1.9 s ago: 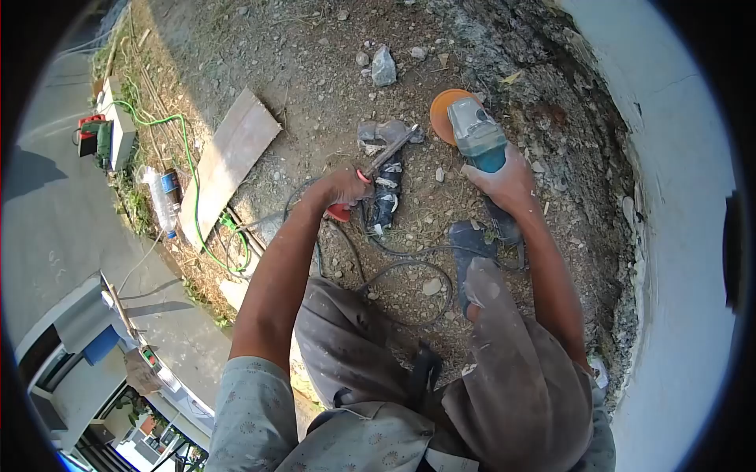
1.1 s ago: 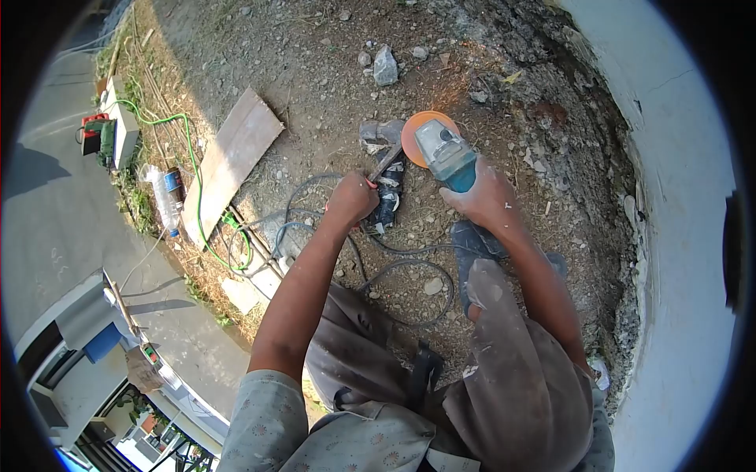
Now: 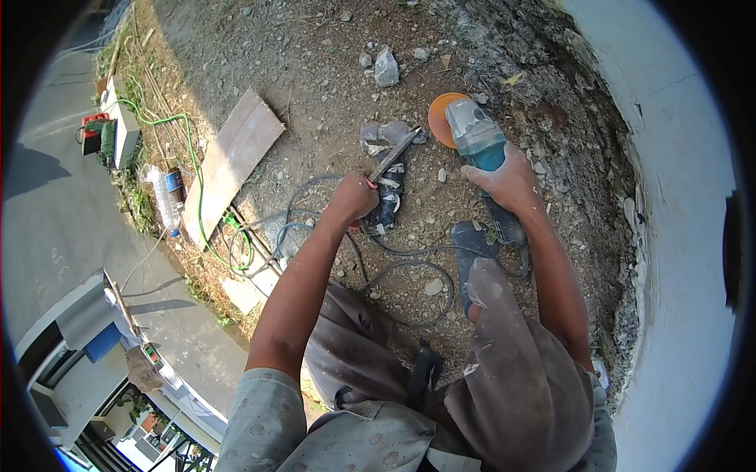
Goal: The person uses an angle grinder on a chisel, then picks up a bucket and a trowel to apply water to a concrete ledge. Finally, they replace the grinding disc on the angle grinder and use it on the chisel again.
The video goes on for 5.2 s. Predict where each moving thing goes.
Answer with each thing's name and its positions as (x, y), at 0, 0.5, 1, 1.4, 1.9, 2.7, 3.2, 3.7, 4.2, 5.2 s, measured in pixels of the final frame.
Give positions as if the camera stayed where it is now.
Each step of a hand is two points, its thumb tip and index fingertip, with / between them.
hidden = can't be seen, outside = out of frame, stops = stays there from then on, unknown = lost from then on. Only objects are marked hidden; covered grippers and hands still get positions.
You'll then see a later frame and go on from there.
teal angle grinder: (481, 144) (457, 157) (475, 159) (443, 168) (466, 152) (455, 156) (457, 161) stops
left hand: (372, 189)/(371, 192) (373, 190)/(370, 192) (366, 192)/(359, 189) (365, 189)/(362, 187) (371, 189)/(364, 185) (369, 189)/(360, 188) (369, 189)/(365, 185) (367, 189)/(365, 185) (369, 188)/(367, 184) (364, 185)/(359, 181)
right hand: (466, 171)/(491, 150) (448, 184)/(473, 161) (461, 187)/(485, 163) (439, 196)/(465, 169) (451, 176)/(476, 156) (444, 183)/(467, 161) (446, 188)/(471, 162) (441, 192)/(469, 167) (443, 188)/(470, 164) (449, 197)/(475, 170)

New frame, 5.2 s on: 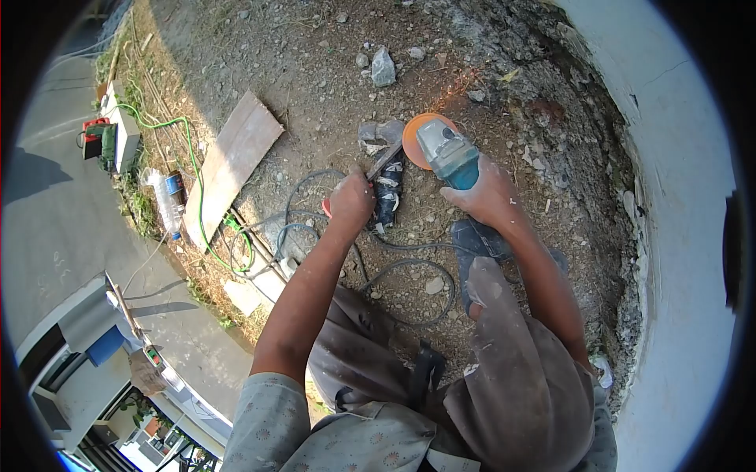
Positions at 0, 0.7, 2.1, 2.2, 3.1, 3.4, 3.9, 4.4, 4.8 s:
teal angle grinder: (454, 162) (493, 163) (490, 156) (487, 153) (471, 147) (469, 144) stops
chisel with orange-red handle: (369, 176) (366, 172) (370, 157) (373, 162) stops
right hand: (448, 194)/(473, 167) (477, 189)/(500, 170) (475, 183)/(501, 163) (472, 180)/(496, 158) (459, 178)/(482, 154) (459, 174)/(480, 155) (455, 174)/(477, 149) stops

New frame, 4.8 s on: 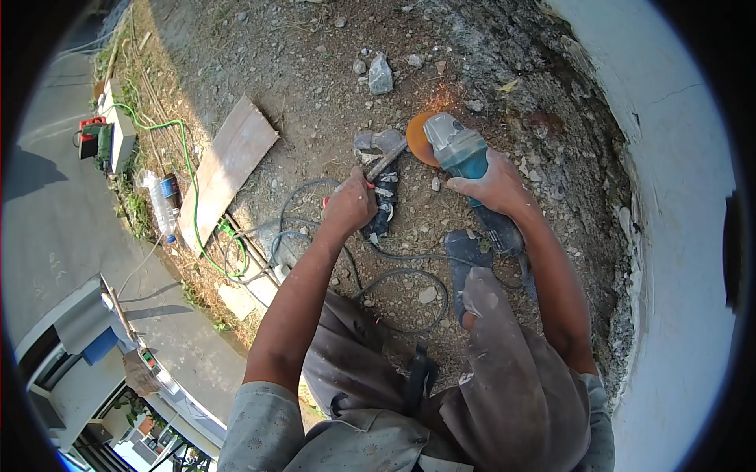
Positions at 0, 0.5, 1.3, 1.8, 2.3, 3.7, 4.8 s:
teal angle grinder: (462, 155) (484, 171) (465, 169) (462, 171) (478, 179) (500, 184) (453, 152)
right hand: (450, 188)/(472, 159) (469, 200)/(492, 178) (450, 200)/(476, 174) (448, 201)/(470, 177) (461, 206)/(486, 184) (483, 209)/(502, 190) (445, 185)/(468, 155)

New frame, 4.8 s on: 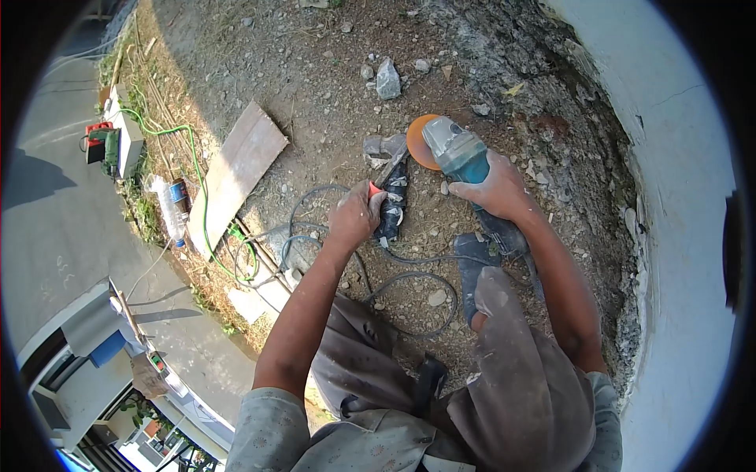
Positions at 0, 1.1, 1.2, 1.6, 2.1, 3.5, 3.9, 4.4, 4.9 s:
teal angle grinder: (462, 156) (469, 164) (476, 167) (461, 156) (460, 155) (458, 152) (501, 174) (502, 190) (511, 170)
chisel with orange-red handle: (377, 185) (378, 185) (378, 184) (378, 183) (378, 183) (377, 184) (362, 182) (330, 183) (369, 185)
left hand: (384, 193)/(372, 196) (383, 194)/(371, 196) (383, 194)/(371, 197) (383, 195)/(371, 197) (384, 194)/(370, 196) (384, 195)/(371, 196) (370, 196)/(360, 190) (343, 189)/(328, 176) (371, 197)/(361, 183)
right hand: (454, 190)/(476, 159) (459, 197)/(479, 170) (464, 200)/(485, 174) (452, 188)/(474, 160) (452, 188)/(473, 160) (448, 187)/(472, 157) (484, 200)/(506, 185) (487, 217)/(511, 200) (493, 186)/(508, 170)

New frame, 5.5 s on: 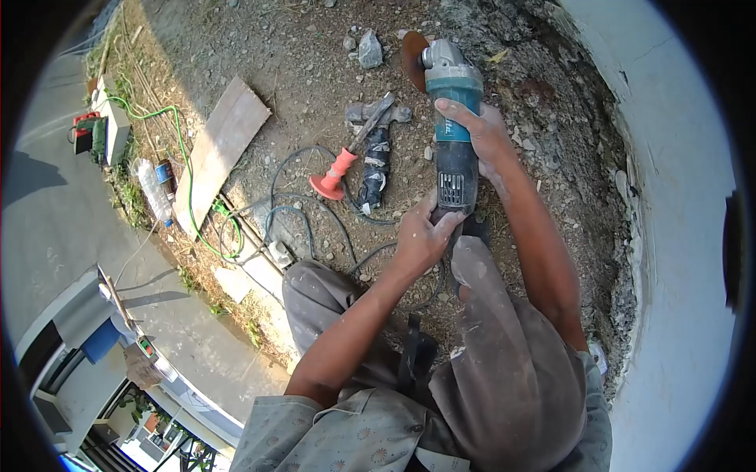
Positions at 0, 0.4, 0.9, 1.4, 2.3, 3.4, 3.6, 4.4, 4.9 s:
chisel with orange-red handle: (351, 151) (351, 151) (351, 151) (338, 158) (217, 373) (282, 444) (286, 436) (290, 424) (290, 423)
left hand: (458, 216)/(454, 200) (457, 227)/(448, 204) (482, 192)/(457, 173) (370, 168)/(350, 149) (225, 381)/(231, 358) (277, 445)/(277, 440) (281, 431)/(289, 432) (289, 422)/(294, 423) (289, 421)/(294, 422)
right hand: (440, 105)/(440, 108) (452, 121)/(444, 123) (441, 149)/(446, 133) (468, 151)/(484, 129) (260, 34)/outside (260, 443)/(246, 438) stops

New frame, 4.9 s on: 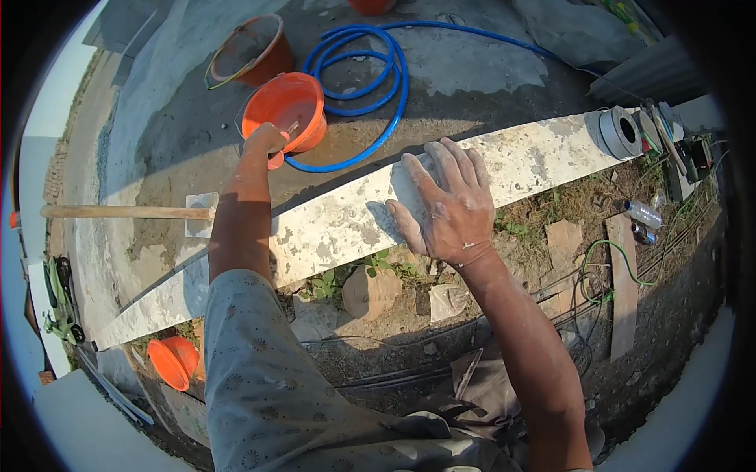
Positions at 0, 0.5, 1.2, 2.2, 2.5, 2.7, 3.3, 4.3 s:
chisel with orange-red handle: (282, 140) (284, 138) (246, 107) (581, 437) (579, 434) (575, 428) (555, 434) (577, 428)
left hand: (286, 138)/(275, 142) (285, 140)/(278, 143) (279, 163)/(261, 123) (559, 445)/(573, 429) (560, 441)/(570, 428) (558, 432)/(564, 423) (543, 437)/(539, 437) (571, 428)/(570, 426)
right hand: (395, 204)/(413, 156) (398, 202)/(413, 156) (421, 203)/(429, 166) outside outside outside (544, 436)/(546, 425) (542, 439)/(545, 429)

